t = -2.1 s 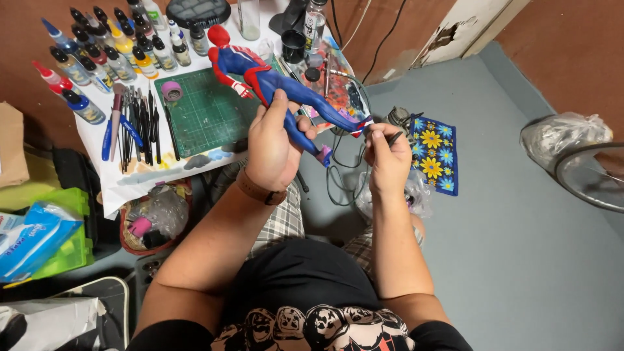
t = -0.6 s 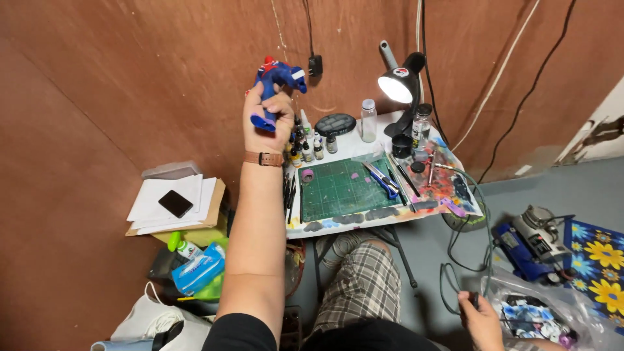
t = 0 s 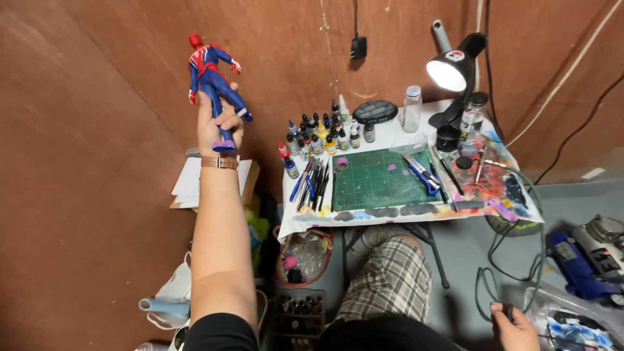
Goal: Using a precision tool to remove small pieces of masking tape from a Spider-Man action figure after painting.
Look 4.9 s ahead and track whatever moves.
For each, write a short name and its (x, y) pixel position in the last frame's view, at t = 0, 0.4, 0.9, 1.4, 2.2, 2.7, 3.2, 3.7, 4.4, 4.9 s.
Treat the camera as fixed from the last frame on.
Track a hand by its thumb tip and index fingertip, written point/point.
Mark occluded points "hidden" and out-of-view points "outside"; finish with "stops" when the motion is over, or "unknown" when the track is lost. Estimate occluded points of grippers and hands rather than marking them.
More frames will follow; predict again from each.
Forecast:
Spider-Man action figure: (210, 76) (208, 84) (202, 91) (207, 99) (224, 105) (214, 106) (242, 112) (266, 121) (239, 136) (191, 174)
purple masking tape strip: (224, 147) (232, 168) (248, 163) (266, 164) (276, 170) (276, 173) (282, 177) (294, 179) (292, 181) (250, 181)
left hand: (200, 94)/(221, 84) (233, 126)/(229, 121) (237, 117)/(232, 112) (241, 130)/(239, 115) (257, 138)/(255, 128) (253, 139)/(247, 127) (273, 136)/(266, 132) (293, 148)/(293, 135) (265, 146)/(262, 154) (216, 166)/(217, 178)
right hand: (492, 308)/(492, 307) (501, 312)/(499, 315) (499, 309)/(497, 313) (500, 310)/(499, 314) (503, 311)/(502, 313) (503, 311)/(502, 315) (502, 311)/(500, 316) stops

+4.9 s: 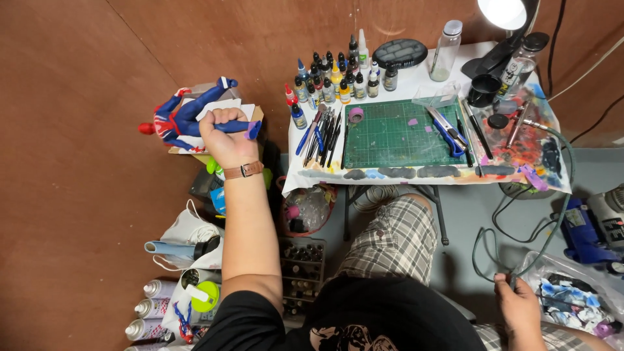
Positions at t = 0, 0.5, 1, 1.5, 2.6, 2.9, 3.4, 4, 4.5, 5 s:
Spider-Man action figure: (183, 119) (167, 146) (167, 140) (233, 102) (422, 132) (430, 135) (427, 128) (401, 112) (406, 114) (406, 123)
black tweezers: (512, 283) (510, 282) (509, 282) (484, 242) (460, 229) (455, 231) (458, 229) (518, 259) (485, 244) (514, 248)
purple masking tape strip: (251, 130) (242, 136) (242, 137) (328, 165) hidden hidden hidden (413, 216) (420, 216) (422, 211)
left hand: (212, 111)/(213, 124) (202, 133)/(202, 141) (197, 130)/(202, 138) (278, 128)/(270, 118) (438, 192)/(423, 160) (436, 191)/(431, 164) (434, 189)/(430, 164) (410, 151)/(415, 142) (415, 153)/(425, 140) (421, 159)/(423, 141)
right hand: (498, 274)/(495, 280) (497, 274)/(493, 280) (496, 274)/(494, 278) (468, 236)/(465, 232) (443, 213)/(441, 211) (443, 214)/(441, 214) (445, 213)/(443, 213) (572, 255)/(518, 250) (487, 253)/(487, 239) (517, 257)/(523, 247)

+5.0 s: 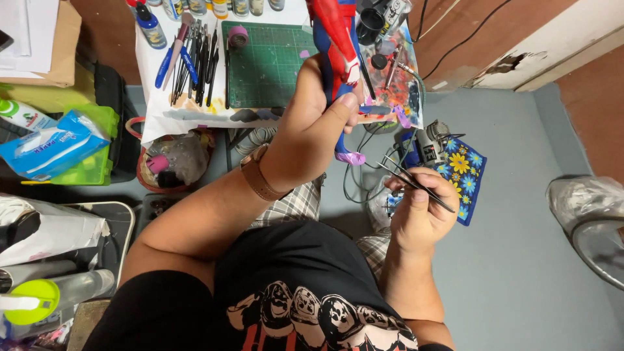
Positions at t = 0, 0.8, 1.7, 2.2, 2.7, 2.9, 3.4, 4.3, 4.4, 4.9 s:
Spider-Man action figure: (336, 49) (344, 55) (356, 58) (361, 69) (360, 70) (363, 73) (382, 77) (385, 89) (382, 94) (302, 63)
black tweezers: (415, 183) (408, 183) (407, 189) (401, 179) (402, 179) (397, 181) (382, 180) (367, 182) (366, 180) (353, 179)
purple masking tape strip: (351, 158) (353, 162) (361, 175) (356, 166) (354, 166) (356, 167) hidden hidden hidden (354, 154)
left hand: (352, 97)/(353, 75) (352, 110)/(360, 78) (363, 131)/(346, 122) (364, 123)/(359, 96) (363, 121)/(361, 91) (365, 124)/(362, 93) (368, 136)/(366, 101) (371, 139)/(366, 104) (370, 137)/(367, 105) (346, 115)/(339, 98)
right hand: (418, 191)/(421, 182) (417, 188)/(415, 180) (420, 189)/(410, 187) (411, 182)/(404, 176) (410, 180)/(403, 174) (406, 182)/(397, 176) (371, 167)/(370, 170) (362, 169)/(367, 169) (365, 169)/(368, 169) (352, 168)/(353, 169)

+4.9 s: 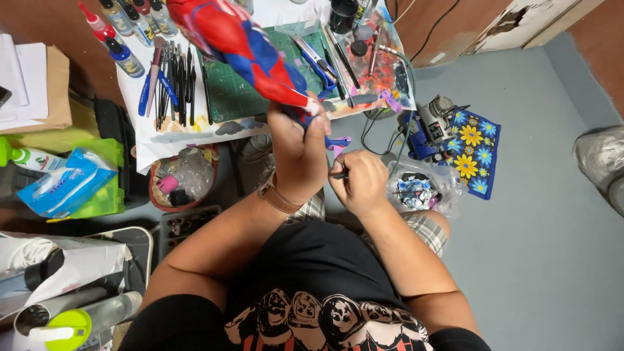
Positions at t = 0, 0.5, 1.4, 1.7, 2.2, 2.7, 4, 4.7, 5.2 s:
Spider-Man action figure: (261, 68) (255, 65) (255, 60) (262, 62) (273, 61) (269, 65) (302, 37) (301, 41) (299, 42)
black tweezers: (340, 175) (327, 180) (357, 168) (360, 166) (390, 168) (417, 166) (394, 163) (383, 175) (386, 167)
purple masking tape strip: (337, 149) (328, 152) (350, 152) (354, 152) (362, 148) (395, 149) (369, 179) (360, 179) (363, 189)
left hand: (317, 113)/(306, 97) (310, 110)/(294, 91) (309, 108)/(295, 81) (313, 112)/(301, 85) (318, 116)/(305, 92) (315, 117)/(300, 88) (325, 88)/(327, 63) (326, 88)/(326, 67) (322, 87)/(321, 68)
right hand: (338, 163)/(339, 164) (323, 171)/(327, 169) (336, 163)/(343, 158) (345, 152)/(344, 155) (376, 149)/(378, 148) (406, 147)/(405, 142) (367, 149)/(366, 145) (369, 154)/(365, 158) (369, 153)/(367, 163)

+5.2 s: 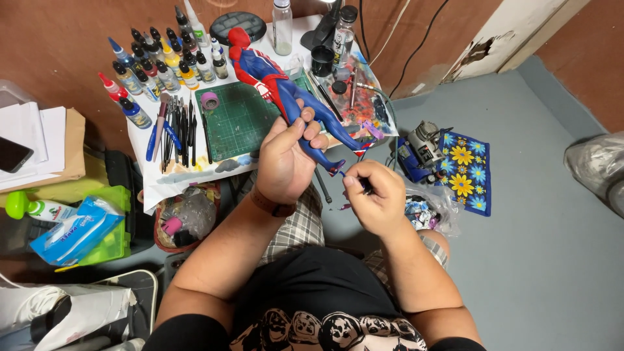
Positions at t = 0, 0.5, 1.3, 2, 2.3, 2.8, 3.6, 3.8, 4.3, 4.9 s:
Spider-Man action figure: (279, 86) (283, 85) (275, 84) (260, 84) (257, 83) (249, 75) (238, 96) (240, 100) (240, 101) (245, 101)
black tweezers: (365, 184) (363, 184) (362, 188) (375, 187) (394, 179) (413, 183) (395, 149) (391, 142) (383, 127) (380, 123)
purple masking tape strip: (346, 206) (347, 203) (343, 200) (350, 204) (367, 175) (383, 165) (370, 114) stops
left hand: (302, 120)/(301, 105) (305, 123)/(305, 105) (306, 122)/(302, 103) (293, 120)/(285, 101) (289, 120)/(282, 100) (274, 119)/(272, 98) (259, 135)/(257, 117) (262, 137)/(260, 121) (262, 137)/(259, 123) (267, 138)/(266, 124)
right hand: (348, 173)/(348, 182) (347, 172)/(345, 175) (351, 171)/(348, 181) (361, 173)/(357, 177) (375, 168)/(376, 165) (396, 175)/(403, 161) (369, 148)/(376, 122) (372, 137)/(373, 120) (372, 127)/(386, 117) (372, 124)/(374, 127)

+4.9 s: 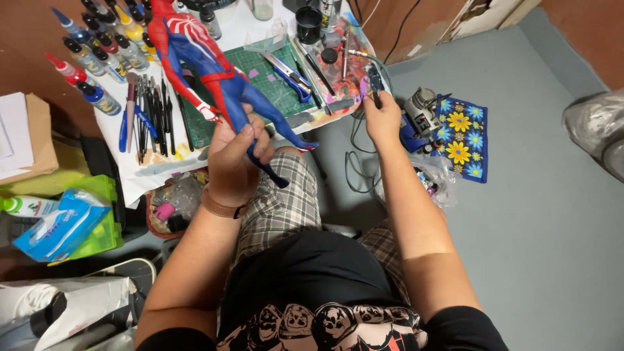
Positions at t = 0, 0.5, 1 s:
Spider-Man action figure: (222, 83) (222, 48) (216, 30)
black tweezers: (375, 96) (382, 91) (387, 106)
left hand: (251, 126)/(249, 108) (233, 70)/(245, 65) (218, 43)/(232, 44)
right hand: (367, 98)/(369, 100) (368, 96)/(374, 103) (379, 108)/(376, 111)

